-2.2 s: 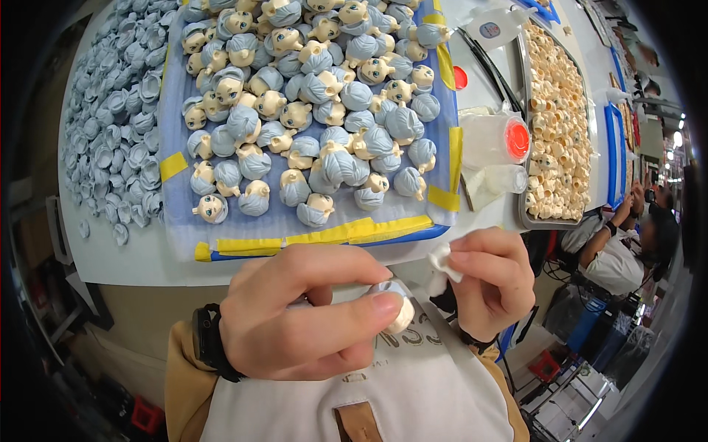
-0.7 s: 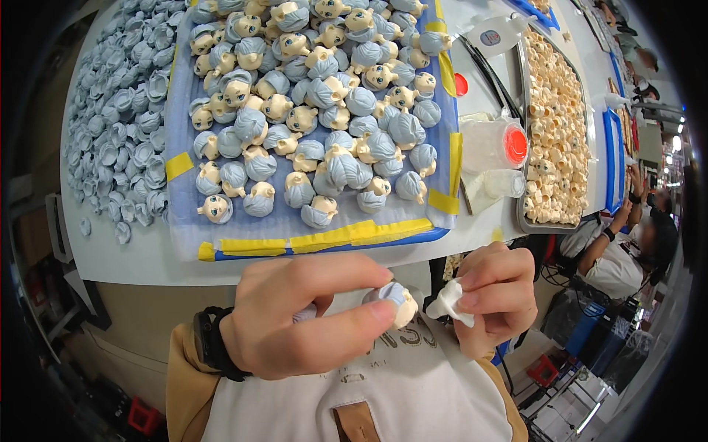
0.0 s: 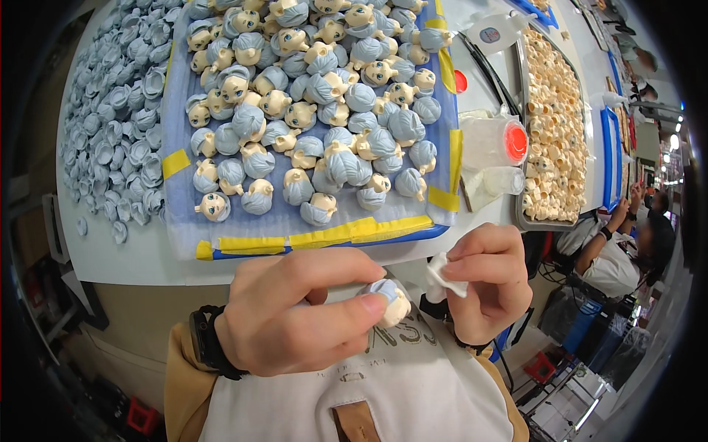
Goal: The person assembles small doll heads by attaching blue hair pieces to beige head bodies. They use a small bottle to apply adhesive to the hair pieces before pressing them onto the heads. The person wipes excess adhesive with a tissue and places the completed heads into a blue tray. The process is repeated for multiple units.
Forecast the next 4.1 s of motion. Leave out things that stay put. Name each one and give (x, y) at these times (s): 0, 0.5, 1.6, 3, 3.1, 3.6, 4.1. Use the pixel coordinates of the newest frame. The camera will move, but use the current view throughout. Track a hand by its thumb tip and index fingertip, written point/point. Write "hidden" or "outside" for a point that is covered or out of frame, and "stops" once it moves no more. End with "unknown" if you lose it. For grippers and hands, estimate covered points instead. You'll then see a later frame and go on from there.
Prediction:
doll head with blue hair: (388, 302) (380, 326) (386, 318) (389, 321) (390, 323) stops
white tissue: (441, 278) (449, 292) (430, 292) (422, 313) stops
left hand: (367, 312)/(378, 300) (362, 362)/(345, 292) (370, 346)/(350, 285) (359, 335)/(385, 282) (357, 335)/(385, 285) (360, 341)/(379, 290) (371, 346)/(374, 284)
right hand: (450, 280)/(450, 266) (456, 293)/(469, 245) (437, 293)/(438, 287) (394, 331)/(410, 339) (392, 331)/(408, 340) (390, 334)/(409, 341) (389, 325)/(414, 333)

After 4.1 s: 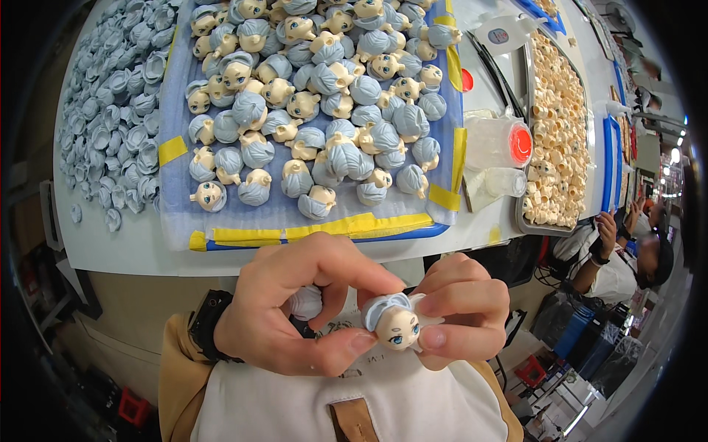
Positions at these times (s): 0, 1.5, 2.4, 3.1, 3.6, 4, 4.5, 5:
doll head with blue hair: (394, 322) hidden (222, 245) (140, 221) hidden outside hidden hidden
white tissue: (424, 313) hidden (479, 203) (483, 206) stops
blue hair piece: (304, 302) (305, 314) (185, 285) (124, 271) hidden hidden hidden hidden
blue tray with yellow tape: (311, 119) (311, 119) (311, 119) (311, 119) (311, 119) (311, 119) (330, 53) (337, 112)
left hand: (370, 345)/(374, 282) (352, 323)/(362, 294) (219, 275)/(200, 204) (148, 250)/(129, 213) unknown
right hand: (387, 324)/(414, 333) (389, 309)/(383, 306) (469, 232)/(486, 223) (430, 262)/(455, 204) (436, 249)/(391, 239) (450, 225)/(391, 223) (419, 236)/(381, 240) (446, 309)/(402, 323)

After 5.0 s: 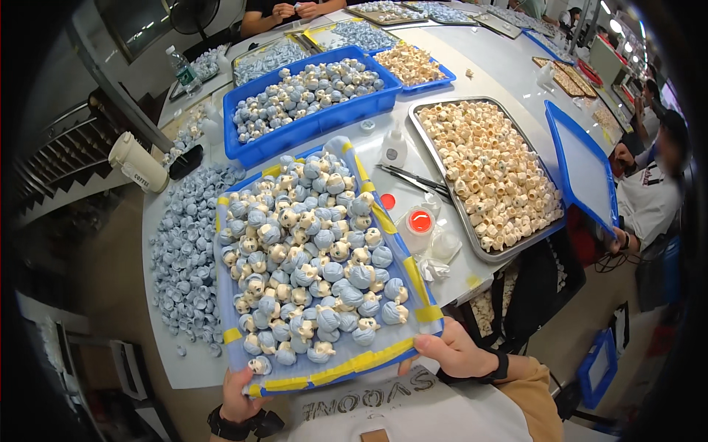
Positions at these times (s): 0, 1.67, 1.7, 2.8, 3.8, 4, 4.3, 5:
blue tray with yellow tape: (315, 265) (297, 47) (294, 43) (287, 22) (233, 21) (261, 237) (286, 310) (324, 266)
left hand: (240, 369)/(258, 346) (164, 35)/(211, 76) (161, 28)/(208, 70) outside/(192, 3) (100, 89)/(99, 63) (127, 301)/(110, 281) (217, 385)/(196, 374) (255, 358)/(257, 339)
right hand: (416, 340)/(397, 361) outside outside outside outside (420, 255)/(433, 239) (416, 376)/(426, 380) (436, 343)/(430, 340)

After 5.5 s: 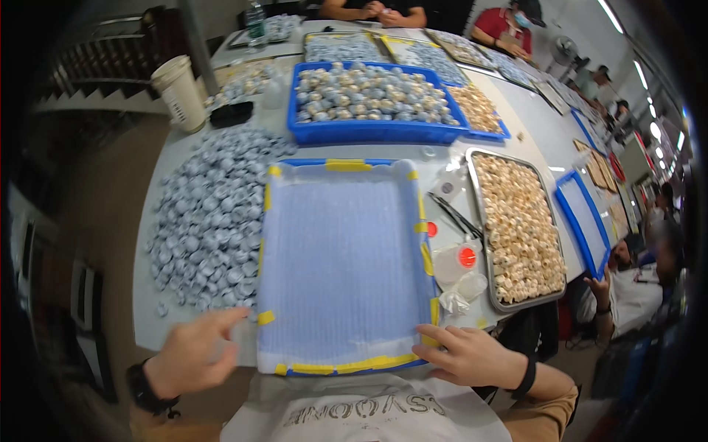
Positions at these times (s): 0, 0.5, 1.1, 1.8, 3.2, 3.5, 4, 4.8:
blue tray with yellow tape: (343, 265) (360, 260) stops
deep blue bin of doll heads: (374, 102) (374, 102) (368, 104) (401, 68) (610, 245) (569, 207) stops
shallow blue tray with white liner: (583, 223) (583, 223) (583, 223) (583, 223) (583, 223) (583, 223) (548, 134) (397, 90)
left hand: (229, 349)/(240, 313) (242, 97)/(240, 102) (270, 122)/(264, 118) (260, 58)/(255, 61) (632, 71)/(602, 59) (292, 17)/(307, 25) (205, 302)/(225, 315) (296, 391)/(289, 377)
right hand: (436, 367)/(430, 351) (484, 116)/(480, 123) (440, 123)/(446, 130) (507, 98)/(504, 104) (610, 300)/(605, 308) (607, 233)/(615, 227) (533, 174)/(541, 170) (484, 102)/(483, 98)

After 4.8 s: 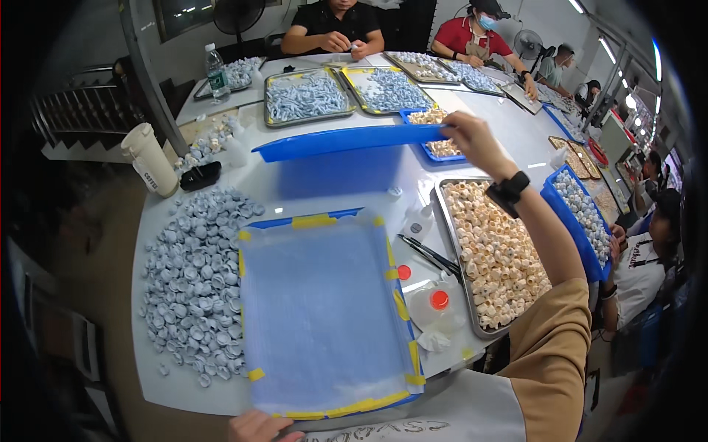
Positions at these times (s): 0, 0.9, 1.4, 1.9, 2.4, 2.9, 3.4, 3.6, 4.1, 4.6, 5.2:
blue hair piece: hidden hidden hidden hidden outside (309, 432) (320, 420) (308, 422) (361, 437) (354, 429) (349, 413)
shallow blue tray with white liner: (354, 140) (345, 172) stops
beige doll head: hidden hidden hidden hidden hidden hidden (364, 431) (478, 302) (456, 294) stops
left hand: (296, 434)/(287, 423) (307, 424)/(316, 413) (315, 424)/(320, 415) (318, 423)/(321, 414) outside/(327, 433) outside/(347, 430) (321, 433)/(329, 416) (306, 430)/(323, 416) outside/(367, 435) (371, 438)/(363, 424) (367, 421)/(360, 404)
right hand: (450, 131)/(449, 127) (544, 240)/(540, 223) (505, 288)/(513, 264) (509, 283)/(512, 266) (499, 342)/(498, 335) (338, 438)/(338, 430) (386, 423)/(384, 414) (473, 313)/(480, 298) (454, 302)/(459, 286) (456, 305)/(465, 290) (458, 306)/(467, 292)

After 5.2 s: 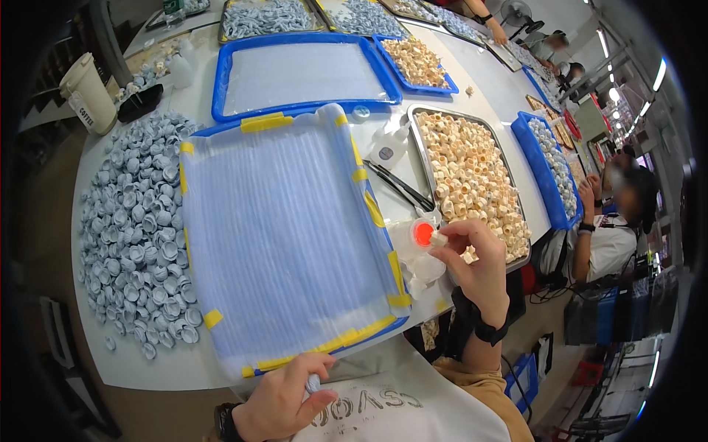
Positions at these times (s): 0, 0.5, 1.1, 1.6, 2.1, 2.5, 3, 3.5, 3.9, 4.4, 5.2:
blue hair piece: (313, 383) (307, 382) (317, 371) (313, 375) (332, 299) (330, 288) stops
beige doll head: (438, 239) (446, 237) (343, 381) (323, 377) (330, 294) (326, 281) stops
handful of blue hair pieces: hidden hidden hidden hidden hidden (143, 339) (138, 363) (196, 384) (260, 367) (294, 369) (305, 372)
beige doll head: hidden hidden hidden hidden hidden hidden hidden (479, 248) (498, 256) (319, 362) (322, 369)
left hand: (336, 394)/(325, 370) (324, 390)/(320, 370) (318, 392)/(310, 357) (319, 387)/(302, 332) (173, 384)/(107, 341) (179, 346)/(129, 324) (138, 348)/(135, 345) (168, 359)/(189, 365) (254, 341)/(282, 342) (279, 350)/(314, 365) (302, 372)/(322, 354)
right hand: (435, 250)/(447, 233) (439, 247)/(453, 230) (332, 397)/(342, 368) (323, 386)/(313, 355) (353, 314)/(346, 273) (359, 329)/(348, 299) (507, 248)/(510, 240) (479, 252)/(482, 241) (497, 264)/(509, 250) (312, 377)/(305, 348) (329, 382)/(320, 356)

